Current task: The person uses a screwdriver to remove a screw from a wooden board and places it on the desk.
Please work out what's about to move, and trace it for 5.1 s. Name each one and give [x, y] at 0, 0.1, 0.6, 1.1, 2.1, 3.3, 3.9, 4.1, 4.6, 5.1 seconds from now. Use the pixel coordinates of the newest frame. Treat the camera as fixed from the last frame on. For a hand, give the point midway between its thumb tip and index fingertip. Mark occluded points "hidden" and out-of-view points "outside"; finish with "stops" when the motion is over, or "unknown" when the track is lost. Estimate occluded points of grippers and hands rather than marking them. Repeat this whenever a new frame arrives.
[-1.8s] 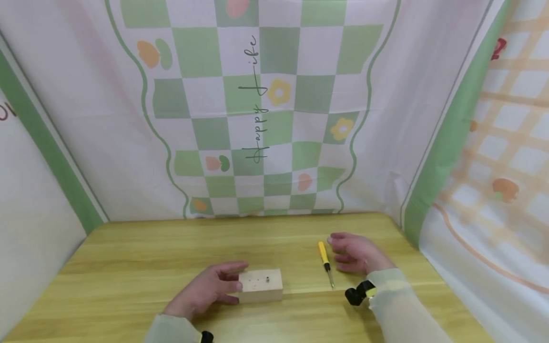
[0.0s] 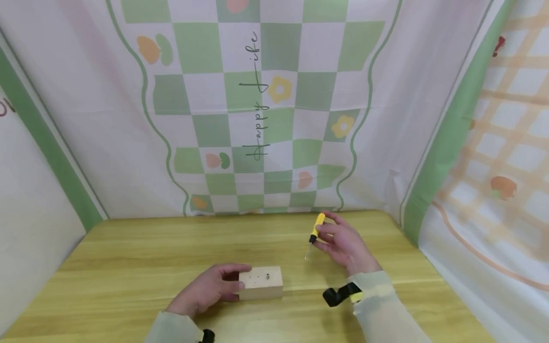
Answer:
yellow-handled screwdriver: [315, 233] [311, 231] [291, 239] [280, 248] [270, 251] [269, 253] [265, 254] [268, 248] stops
right hand: [330, 220] [326, 217] [307, 223] [294, 235] [277, 238] [276, 240] [268, 241] [268, 240] [274, 236] [273, 237]

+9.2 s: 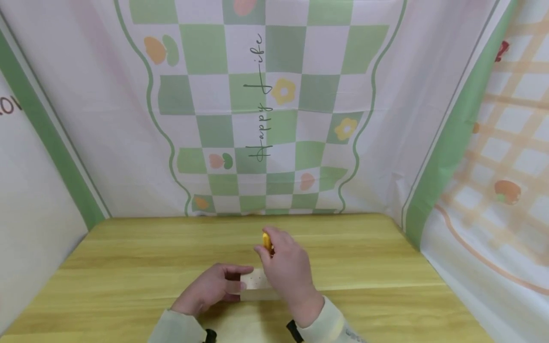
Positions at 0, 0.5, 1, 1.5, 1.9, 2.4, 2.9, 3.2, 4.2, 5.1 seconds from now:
yellow-handled screwdriver: [268, 246] [268, 251] [269, 256] [269, 248] [271, 245] [271, 254] [267, 249] [271, 258] [271, 257] [267, 246]
right hand: [270, 238] [273, 237] [272, 252] [271, 236] [275, 237] [274, 243] [268, 240] [271, 250] [273, 247] [272, 239]

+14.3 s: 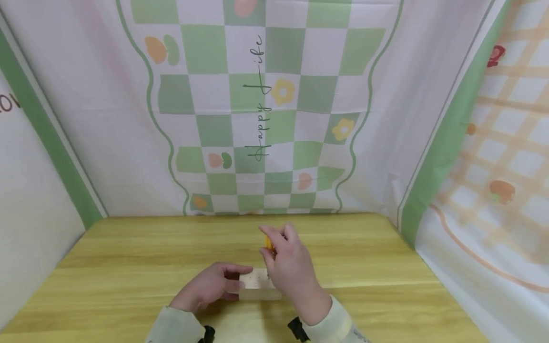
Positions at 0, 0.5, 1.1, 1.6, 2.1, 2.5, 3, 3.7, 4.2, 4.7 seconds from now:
yellow-handled screwdriver: [269, 248] [269, 247] [265, 256] [270, 248] [270, 255] [269, 252] [269, 254] [272, 251] [270, 253] [266, 259]

